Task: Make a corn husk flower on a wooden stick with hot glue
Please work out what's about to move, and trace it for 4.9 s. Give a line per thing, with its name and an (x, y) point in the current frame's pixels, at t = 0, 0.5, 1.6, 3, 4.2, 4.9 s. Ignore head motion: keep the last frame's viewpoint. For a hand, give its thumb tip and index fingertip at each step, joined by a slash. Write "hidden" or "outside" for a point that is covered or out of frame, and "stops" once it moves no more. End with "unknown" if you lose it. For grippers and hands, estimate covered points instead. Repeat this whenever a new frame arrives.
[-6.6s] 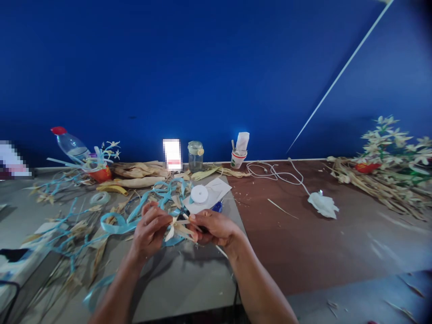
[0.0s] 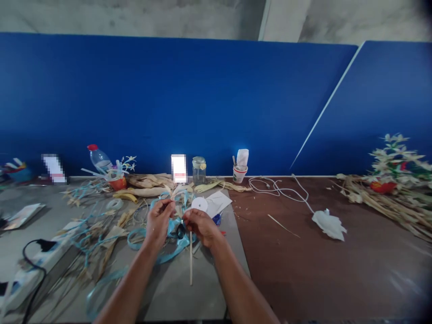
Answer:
corn husk flower on a thin stem: (174, 196) (174, 186) (172, 191) (178, 199) (200, 163) (160, 196)
right hand: (185, 214)/(186, 218) (173, 229)/(175, 229) (176, 226)/(179, 225) (180, 221)/(183, 220) (201, 200)/(203, 200) (167, 239)/(170, 240)

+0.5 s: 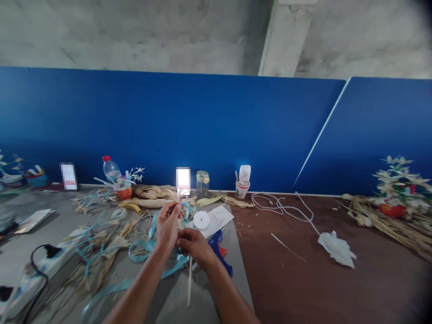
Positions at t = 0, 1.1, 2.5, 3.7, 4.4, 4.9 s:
corn husk flower on a thin stem: (179, 198) (176, 203) (181, 211) (204, 177) (165, 207) (158, 208)
right hand: (175, 242)/(177, 242) (178, 239)/(181, 238) (183, 234)/(185, 234) (203, 214)/(206, 214) (169, 252)/(171, 254) (188, 230)/(186, 230)

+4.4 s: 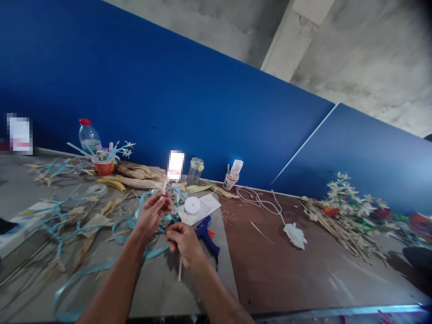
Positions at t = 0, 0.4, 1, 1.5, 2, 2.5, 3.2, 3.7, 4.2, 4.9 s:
corn husk flower on a thin stem: (164, 188) (155, 188) (153, 191) (152, 188) (157, 187) (165, 196) (151, 187) (142, 185) (143, 185) (100, 167)
long light blue ribbon: (138, 216) (138, 216) (165, 201) (171, 185) (191, 177) (193, 181) (200, 178) (201, 177) (197, 187) (171, 205)
left hand: (165, 198)/(166, 195) (157, 196)/(157, 196) (154, 198)/(152, 197) (153, 198)/(153, 197) (157, 198)/(156, 197) (166, 208)/(164, 207) (154, 198)/(152, 197) (145, 193)/(144, 194) (149, 194)/(146, 194) (110, 185)/(110, 181)
right hand: (166, 232)/(168, 234) (184, 213)/(182, 213) (160, 220)/(159, 217) (183, 179)/(186, 182) (209, 155)/(209, 157) (218, 153)/(218, 152) (247, 152)/(249, 150) (250, 143)/(248, 140) (233, 150)/(232, 147) (139, 234)/(133, 236)

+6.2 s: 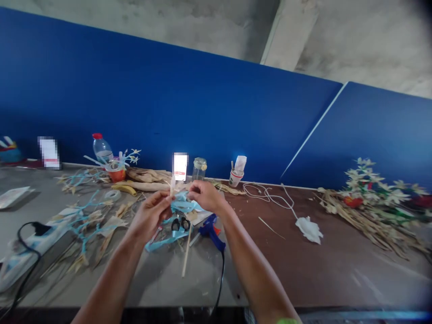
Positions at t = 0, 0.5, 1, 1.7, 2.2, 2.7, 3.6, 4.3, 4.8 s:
corn husk flower on a thin stem: (172, 188) (182, 185) (188, 190) (188, 191) (189, 195) (184, 191) (173, 191) stops
long light blue ribbon: (184, 205) (192, 202) (200, 197) (196, 200) (195, 202) (197, 199) (177, 224) stops
blue hot glue gun: (209, 228) (209, 228) (209, 228) (209, 228) (209, 228) (209, 228) (207, 227) (206, 208) (193, 210)
left hand: (172, 197)/(171, 198) (184, 194)/(183, 195) (190, 196)/(189, 198) (186, 200)/(186, 196) (188, 203)/(188, 204) (185, 198)/(184, 197) (176, 198)/(174, 196) stops
right hand: (188, 194)/(189, 196) (204, 189)/(199, 196) (208, 193)/(208, 192) (194, 200)/(193, 205) (194, 203)/(194, 210) (199, 201)/(198, 201) (209, 239)/(212, 231) (204, 218)/(200, 213) (190, 218)/(189, 216)

